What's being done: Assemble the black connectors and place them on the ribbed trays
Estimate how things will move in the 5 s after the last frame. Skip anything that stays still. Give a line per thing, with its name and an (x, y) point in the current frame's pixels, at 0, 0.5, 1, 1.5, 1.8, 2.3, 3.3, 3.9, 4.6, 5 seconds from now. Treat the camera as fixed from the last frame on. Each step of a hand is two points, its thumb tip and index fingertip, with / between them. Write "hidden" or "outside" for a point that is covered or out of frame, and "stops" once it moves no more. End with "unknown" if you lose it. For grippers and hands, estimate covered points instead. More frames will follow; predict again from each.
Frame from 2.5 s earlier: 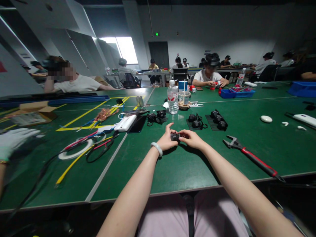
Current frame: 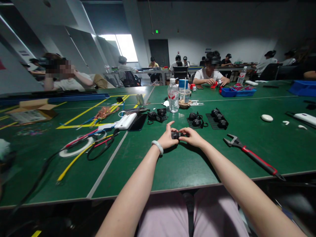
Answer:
left hand: (177, 141)/(175, 123) (178, 141)/(177, 124) (177, 141)/(179, 130) stops

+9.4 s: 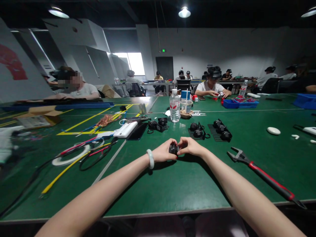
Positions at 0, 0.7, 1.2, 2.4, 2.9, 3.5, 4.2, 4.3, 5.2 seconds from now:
black cylindrical connector: (173, 149) (169, 154) stops
left hand: (176, 158)/(178, 146) (172, 164)/(173, 148) stops
right hand: (179, 155)/(181, 147) (175, 158)/(176, 155) (175, 158)/(175, 154) (175, 157)/(175, 154) (175, 158)/(176, 154) (175, 157)/(176, 154) (175, 157)/(176, 155) (175, 157)/(176, 155) (177, 162)/(175, 151)

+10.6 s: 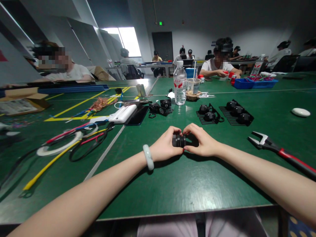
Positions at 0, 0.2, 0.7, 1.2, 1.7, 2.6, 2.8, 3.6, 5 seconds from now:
right hand: (186, 150)/(184, 137) (186, 150)/(184, 138) (186, 144)/(184, 137) (185, 143)/(183, 138) (186, 142)/(185, 136) (186, 149)/(184, 136) (185, 148)/(184, 136) (186, 144)/(183, 136) (193, 141)/(186, 140)

